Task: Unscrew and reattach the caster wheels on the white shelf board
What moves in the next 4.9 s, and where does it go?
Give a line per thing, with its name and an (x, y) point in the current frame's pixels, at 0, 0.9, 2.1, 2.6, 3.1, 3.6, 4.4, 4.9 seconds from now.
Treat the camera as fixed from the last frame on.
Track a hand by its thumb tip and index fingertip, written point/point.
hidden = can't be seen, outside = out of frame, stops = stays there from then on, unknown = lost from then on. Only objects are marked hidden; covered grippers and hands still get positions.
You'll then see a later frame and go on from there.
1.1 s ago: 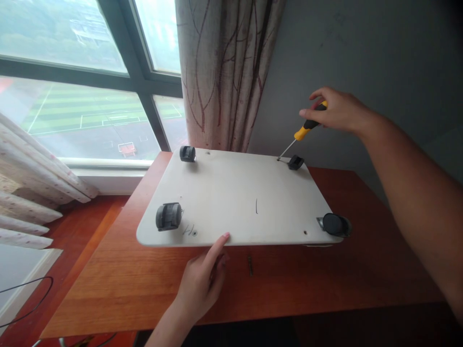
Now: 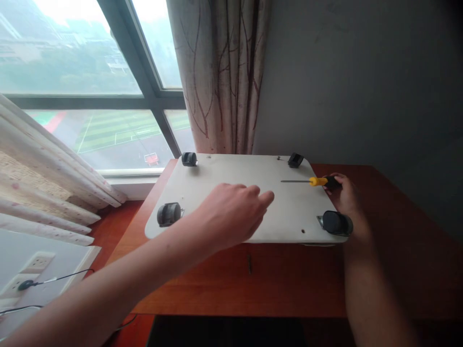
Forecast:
yellow and black screwdriver: (313, 181) (316, 183) (315, 183) (317, 185) (317, 185) (319, 229) (96, 219) (128, 214)
dark metal screw: (279, 157) hidden (248, 267) (243, 268) stops
left hand: (260, 210)/(264, 201) (278, 154)/(280, 156) (242, 268)/(247, 271) (231, 270)/(237, 270) (217, 268)/(224, 262) (216, 266)/(224, 259) (124, 228)/(75, 211) (150, 224)/(116, 206)
right hand: (334, 178)/(333, 177) (337, 181)/(336, 181) (338, 180)/(336, 181) (337, 183)/(337, 181) (343, 183)/(343, 181) (345, 213)/(347, 196) (283, 264)/(276, 259) (282, 265)/(275, 259)

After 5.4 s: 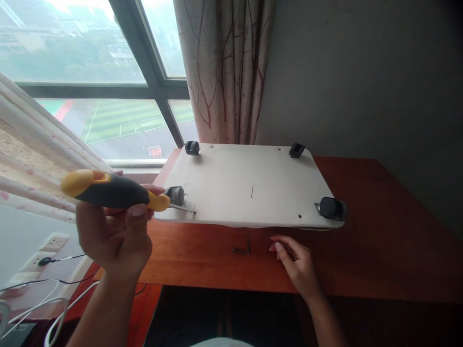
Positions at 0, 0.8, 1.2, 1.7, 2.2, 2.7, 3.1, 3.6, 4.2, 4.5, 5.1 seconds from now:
yellow and black screwdriver: (129, 196) (160, 176) (166, 179) (161, 176) (170, 180) (173, 180) (177, 177) (182, 176) (169, 177) (173, 175) (157, 179)
left hand: (152, 207)/(119, 179) (179, 174)/(152, 162) (138, 147)/(170, 147) (137, 141)/(159, 135) (167, 149)/(179, 141) (156, 145)/(186, 135) (165, 151)/(185, 135) (177, 157)/(181, 141) (196, 164)/(168, 144) (159, 152)/(174, 131) (179, 154)/(146, 134)

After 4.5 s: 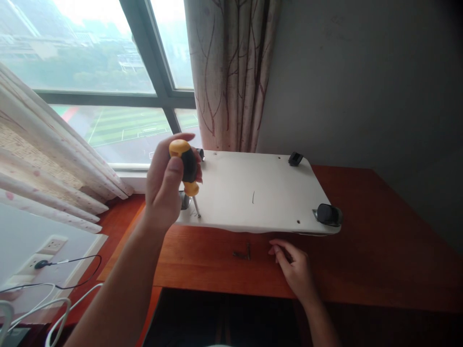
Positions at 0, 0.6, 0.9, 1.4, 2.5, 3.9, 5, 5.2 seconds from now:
yellow and black screwdriver: (189, 179) (176, 182) (186, 180) (189, 180) (173, 184) (86, 202) (179, 264) (179, 264)
dark metal screw: (199, 216) (198, 219) (199, 220) (199, 220) (200, 220) (188, 220) (185, 216) (189, 233)
left hand: (180, 160)/(191, 142) (194, 162)/(170, 145) (181, 153)/(187, 141) (190, 156)/(195, 146) (181, 169)/(158, 138) outside/(50, 172) (159, 238)/(160, 236) (158, 238)/(160, 236)
right hand: (276, 249)/(270, 245) (276, 248)/(270, 245) (275, 248)/(269, 245) (276, 248)/(269, 245) (276, 249)/(269, 244) (274, 248)/(268, 244) (200, 210)/(195, 214) (209, 225)/(204, 227)

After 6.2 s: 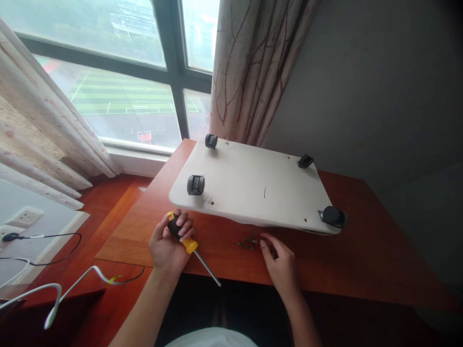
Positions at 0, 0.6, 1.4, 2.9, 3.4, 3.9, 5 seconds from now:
yellow and black screwdriver: (192, 247) (166, 175) (233, 110) (240, 121) (234, 111) (237, 113) (222, 109)
left hand: (172, 221)/(173, 218) (120, 123)/(125, 135) (247, 78)/(240, 91) (259, 107)/(248, 114) (248, 85)/(237, 89) (248, 95)/(244, 97) (227, 103)/(224, 97)
right hand: (263, 243)/(259, 237) (267, 245)/(261, 241) (268, 245)/(261, 242) (267, 245)/(259, 242) (267, 244)/(260, 242) (341, 239)/(334, 231) (333, 233)/(326, 225)

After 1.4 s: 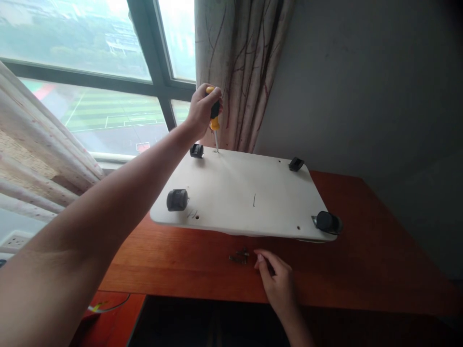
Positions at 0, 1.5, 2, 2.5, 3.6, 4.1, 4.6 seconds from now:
yellow and black screwdriver: (214, 120) (222, 130) (217, 120) (222, 121) (207, 118) (213, 118) (213, 119)
left hand: (224, 87)/(220, 100) (239, 115)/(230, 122) (227, 94)/(218, 98) (230, 103)/(227, 105) (210, 112)/(209, 105) (220, 106)/(214, 104) (224, 112)/(217, 105)
right hand: (262, 258)/(254, 255) (261, 259)/(253, 255) (261, 258)/(254, 255) (341, 246)/(333, 238) (331, 240)/(324, 231) (330, 241)/(315, 242) (331, 240)/(316, 243)

